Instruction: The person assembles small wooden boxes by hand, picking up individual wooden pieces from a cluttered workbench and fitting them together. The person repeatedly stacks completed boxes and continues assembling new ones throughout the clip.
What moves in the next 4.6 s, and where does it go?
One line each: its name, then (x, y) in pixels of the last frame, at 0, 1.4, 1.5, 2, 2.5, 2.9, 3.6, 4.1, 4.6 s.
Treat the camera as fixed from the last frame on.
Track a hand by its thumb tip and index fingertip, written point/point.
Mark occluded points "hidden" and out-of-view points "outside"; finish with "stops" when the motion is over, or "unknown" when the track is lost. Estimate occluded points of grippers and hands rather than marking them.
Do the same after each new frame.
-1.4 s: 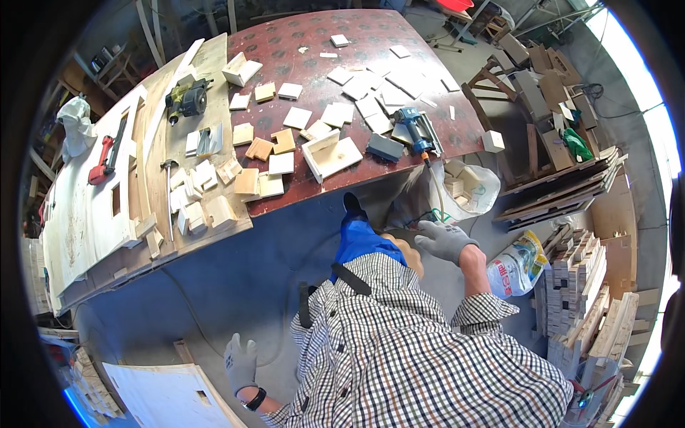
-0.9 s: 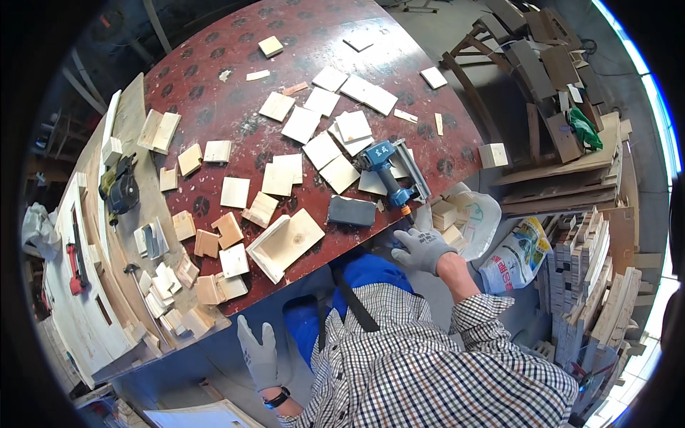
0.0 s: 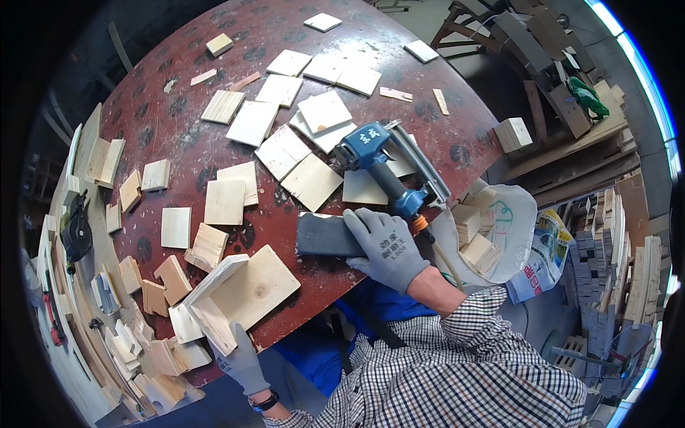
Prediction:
blue pneumatic nail gun: (385, 169) (390, 144) (406, 128) (431, 127) (442, 139) stops
left hand: (233, 326)/(214, 322) (241, 313)/(229, 312) (241, 312)/(229, 312) (237, 314)/(226, 316) (244, 319)/(230, 320) (250, 321)/(232, 316) (266, 317)/(249, 315) (267, 314)/(244, 308) (267, 313)/(242, 309)
right hand: (353, 260)/(348, 211) (386, 180)/(392, 150) (401, 165)/(410, 137) (413, 154)/(428, 131) (372, 238)/(378, 214) (371, 245)/(373, 220) (384, 236)/(382, 211) (385, 231)/(382, 206) (385, 228)/(382, 206)

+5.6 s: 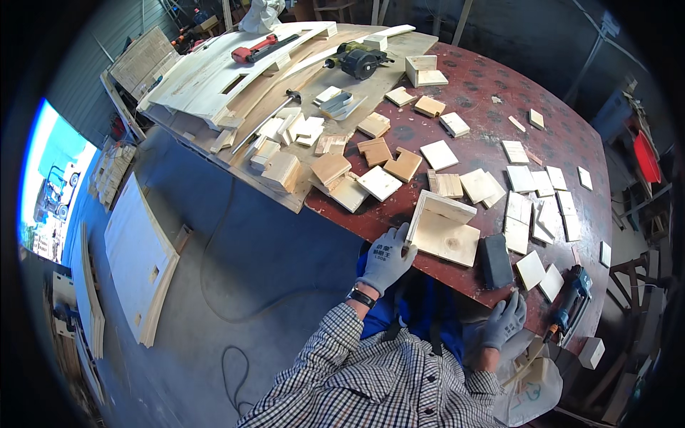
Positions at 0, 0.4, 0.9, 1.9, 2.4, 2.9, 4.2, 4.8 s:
left hand: (414, 246)/(408, 225) (413, 247)/(407, 226) (412, 247)/(407, 228) (402, 242)/(394, 229) (398, 237)/(387, 217) (394, 231)/(382, 208) (403, 246)/(395, 235) (418, 235)/(402, 222)
right hand: (503, 303)/(517, 292) (502, 304)/(516, 292) (501, 304)/(515, 292) (493, 298)/(511, 287) (490, 296)/(509, 287) (489, 295)/(509, 287) (493, 302)/(510, 291) (491, 286)/(520, 276)

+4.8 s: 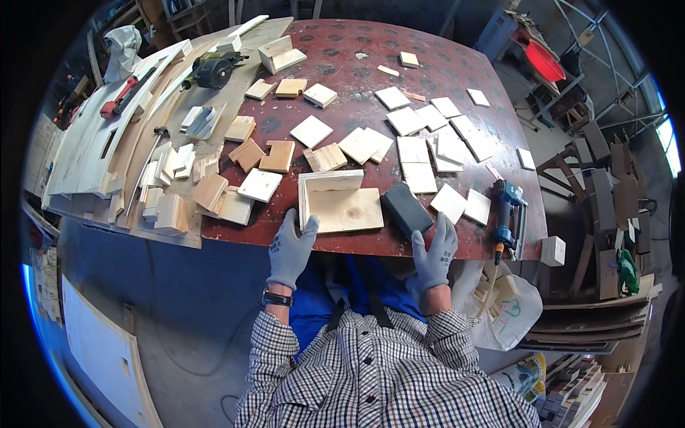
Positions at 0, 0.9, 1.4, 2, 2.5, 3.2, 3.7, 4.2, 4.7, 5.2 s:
dark rectangular case: (407, 210) (471, 241) stops
pale square wooden piece: (477, 207) (477, 207) (477, 207) (477, 207) (477, 207) (477, 207) (477, 207) (460, 179) (428, 188) (346, 208)
left hand: (316, 219)/(298, 212) (306, 205)/(299, 195) (283, 207)/(287, 197) (305, 223)/(298, 202) (331, 242)/(319, 208) (342, 242)/(322, 215) (344, 244)/(327, 218) (343, 245)/(324, 217) (342, 248)/(322, 215) (336, 248)/(322, 215)
right hand: (414, 235)/(441, 214) (451, 251)/(480, 239) (463, 211)/(479, 195) (450, 210)/(458, 176) (455, 199)/(464, 174) (454, 185)/(465, 176) (459, 182)/(470, 178) (451, 188)/(468, 176) (415, 204)/(442, 184) (346, 237)/(360, 202)

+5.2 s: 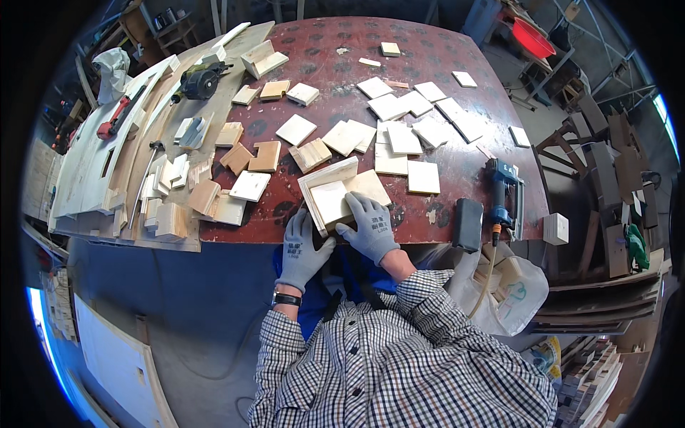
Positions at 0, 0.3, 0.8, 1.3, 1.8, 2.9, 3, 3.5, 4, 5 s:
pale square wooden piece: (424, 177) (424, 177) (424, 177) (424, 177) (424, 176) (331, 201) stops
left hand: (329, 241)/(311, 210) (330, 240)/(309, 211) (329, 239)/(309, 210) (328, 238)/(310, 211) (327, 238)/(309, 211) (327, 238)/(310, 213) (327, 238)/(310, 213) (328, 237)/(310, 215) (329, 237)/(309, 213) (331, 223)/(308, 211)
right hand: (337, 229)/(347, 194) (338, 226)/(336, 200) (339, 219)/(352, 185) (344, 214)/(359, 183) (408, 188)/(436, 173) (348, 219)/(348, 188) (348, 219)/(346, 189) (351, 212)/(351, 190) (352, 206)/(352, 206) (352, 217)/(353, 183)

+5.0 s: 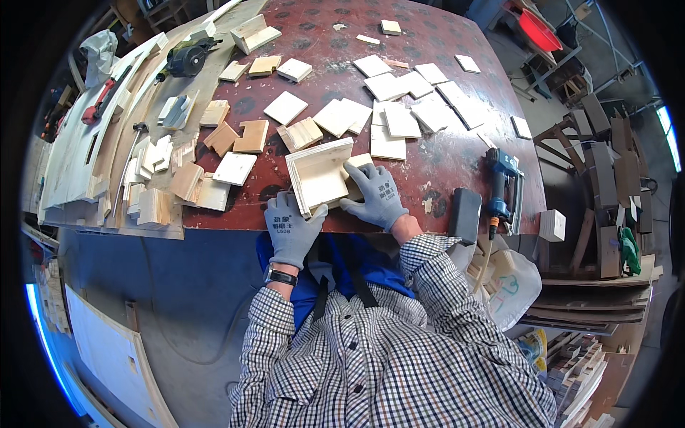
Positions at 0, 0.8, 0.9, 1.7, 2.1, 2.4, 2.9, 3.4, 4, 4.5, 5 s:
pale square wooden piece: (402, 122) (402, 122) (402, 122) (402, 122) (419, 133) (431, 161) stops
pale wooden board: hidden hidden hidden (387, 113) (406, 143) (409, 178) stops
pale square wooden piece: (452, 93) (452, 93) (452, 93) (452, 93) (452, 93) (452, 93) (435, 95) (413, 79) (399, 92) (437, 91) (399, 117)
pale square wooden piece: (471, 113) (471, 113) (471, 113) (471, 113) (471, 113) (466, 113) (457, 112) (457, 135) stops
pale square wooden piece: (381, 113) (381, 113) (381, 113) (381, 113) (381, 113) (381, 113) (381, 113) (381, 113) (381, 113) (381, 113) (389, 128)
pale square wooden piece: (415, 85) (415, 85) (415, 85) (415, 85) (415, 85) (415, 85) (415, 85) (395, 96) (361, 90) stops
right hand: (345, 202)/(347, 165) (351, 191)/(352, 160) (350, 191)/(352, 160) (415, 113)/(430, 97) (410, 139)/(410, 120) (443, 105)/(452, 91) (434, 116)/(443, 101) (409, 90)/(425, 84) (391, 102)/(408, 84) (433, 110)/(442, 76) (400, 140)/(401, 105)

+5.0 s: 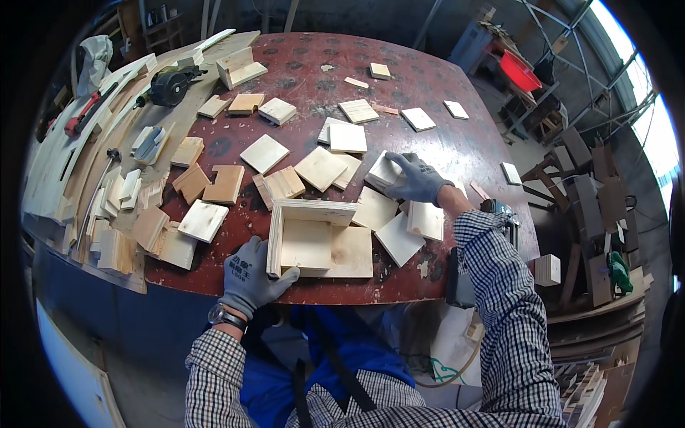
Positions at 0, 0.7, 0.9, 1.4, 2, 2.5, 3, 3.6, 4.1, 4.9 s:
pale square wooden piece: (387, 169) (377, 162) (373, 162) (369, 187) (374, 203) (382, 192) (340, 252) (313, 231) (312, 235) (306, 239)
right hand: (389, 196)/(390, 156) (374, 189)/(390, 148) (374, 188)/(386, 150) (372, 214)/(378, 171) (374, 232)/(378, 188) (380, 220)/(391, 175) (322, 278)/(361, 223) (323, 265)/(338, 221) (328, 265)/(331, 232) (322, 271)/(337, 232)

